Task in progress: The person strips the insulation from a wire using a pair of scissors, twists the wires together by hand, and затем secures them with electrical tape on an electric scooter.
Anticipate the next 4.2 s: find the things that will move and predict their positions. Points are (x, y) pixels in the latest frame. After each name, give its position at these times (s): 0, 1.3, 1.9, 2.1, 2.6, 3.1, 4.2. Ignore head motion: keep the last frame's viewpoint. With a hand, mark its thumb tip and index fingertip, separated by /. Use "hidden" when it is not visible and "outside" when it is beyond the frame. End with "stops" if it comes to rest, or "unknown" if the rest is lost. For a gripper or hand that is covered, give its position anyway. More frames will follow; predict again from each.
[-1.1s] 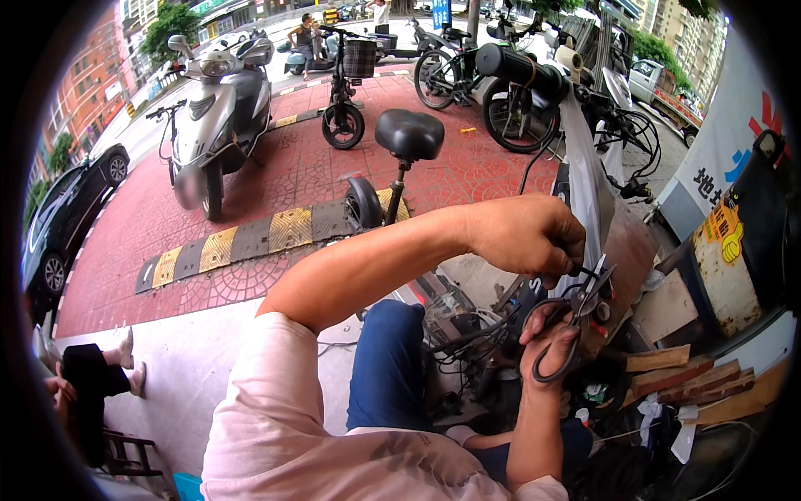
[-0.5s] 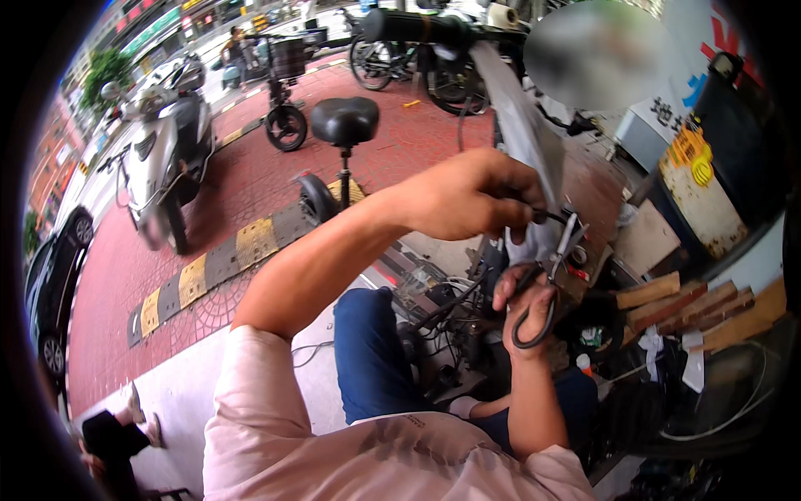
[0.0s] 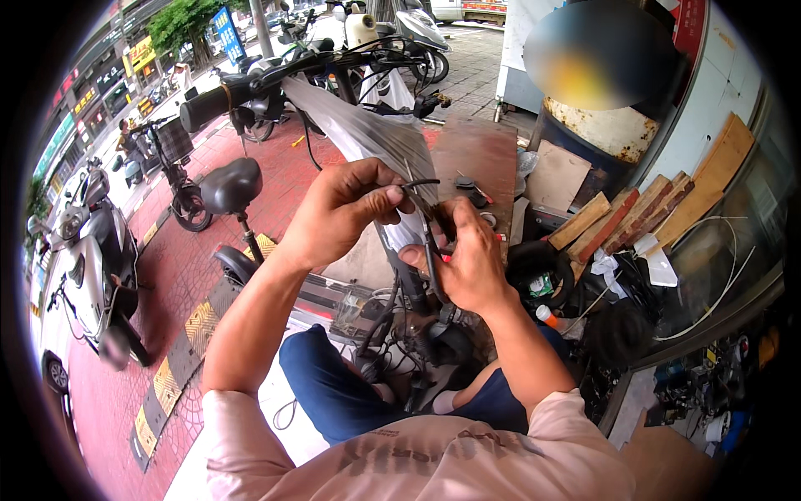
left hand: (400, 192)/(403, 197) (399, 200)/(396, 198) (400, 200)/(401, 193) (398, 200)/(401, 194) (398, 199)/(400, 194) (397, 199)/(398, 193) (394, 203)/(385, 198)
right hand: (404, 252)/(441, 218) (398, 251)/(441, 198) (394, 253)/(437, 194) stops

